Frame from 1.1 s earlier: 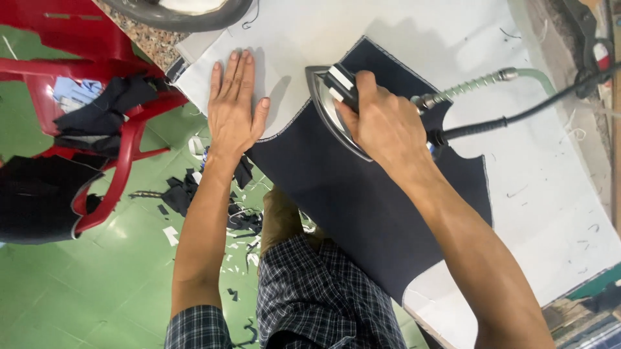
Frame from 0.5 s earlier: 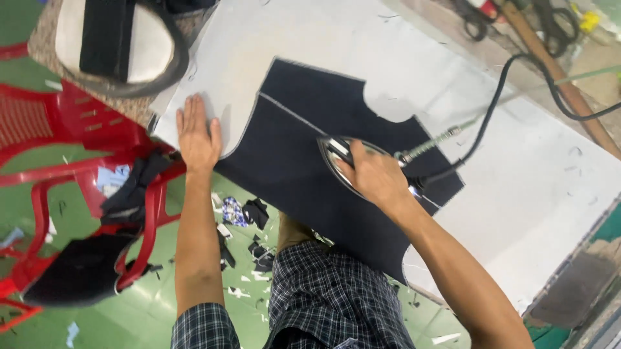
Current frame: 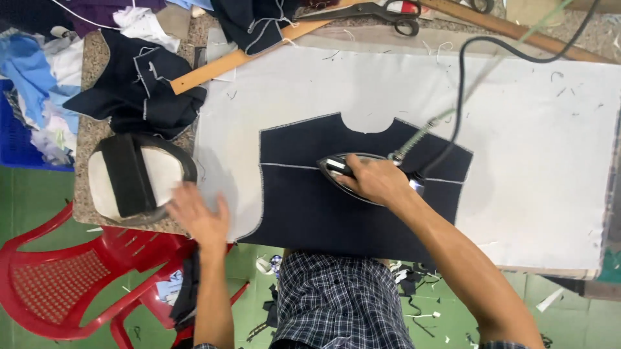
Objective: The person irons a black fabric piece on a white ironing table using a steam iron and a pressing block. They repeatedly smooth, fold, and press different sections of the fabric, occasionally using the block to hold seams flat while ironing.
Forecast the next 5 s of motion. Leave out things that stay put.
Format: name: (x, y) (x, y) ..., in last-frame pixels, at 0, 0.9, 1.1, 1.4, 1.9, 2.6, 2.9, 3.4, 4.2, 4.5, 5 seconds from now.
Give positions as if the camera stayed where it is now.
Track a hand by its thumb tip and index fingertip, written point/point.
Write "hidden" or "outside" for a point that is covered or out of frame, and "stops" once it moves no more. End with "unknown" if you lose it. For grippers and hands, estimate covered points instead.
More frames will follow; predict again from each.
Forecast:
steam iron with black handle: (364, 177) (296, 141) (339, 145) (442, 149) (552, 172) (564, 167) stops
black rectangular pressing block: (127, 175) (149, 186) (149, 186) (183, 180) (420, 199) (332, 138) (330, 128) (327, 117) (322, 118) (318, 126) (320, 127)
large dark tailor's scissors: (369, 11) (369, 11) (369, 11) (369, 11) (369, 11) (369, 11) (369, 11) (367, 27) (486, 269) (492, 260) (488, 260)
left hand: (220, 192)/(188, 183) (173, 199)/(137, 192) (174, 199)/(138, 193) (203, 198)/(179, 184) (406, 215)/(423, 196) (338, 156)/(337, 134) (339, 143)/(330, 123) (335, 133)/(323, 116) (334, 137)/(325, 118) (334, 146)/(323, 127) (334, 146)/(327, 130)
right hand: (339, 180)/(352, 166) (265, 135)/(281, 122) (309, 139)/(325, 125) (425, 133)/(440, 126) (560, 141)/(580, 145) (454, 178)/(461, 168) (391, 52)/(385, 38) (393, 57)/(391, 30) (481, 302)/(463, 285) (493, 290)/(465, 283) (487, 277)/(467, 290)

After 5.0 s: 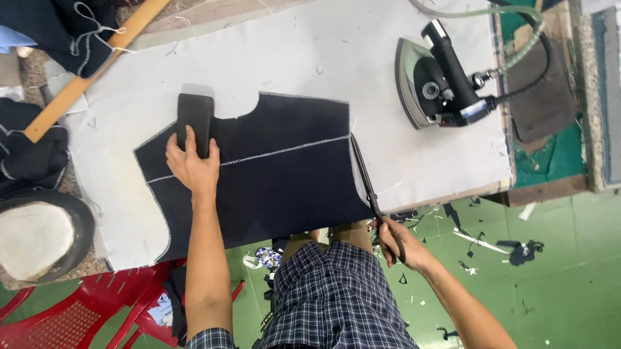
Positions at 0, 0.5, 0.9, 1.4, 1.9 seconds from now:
large dark tailor's scissors: (375, 206) (415, 271) (421, 254) (419, 250) (366, 125)
right hand: (381, 222)/(374, 238) (417, 301)/(415, 293) (433, 289)/(436, 270) (429, 285)/(431, 266) (368, 170)/(382, 146)

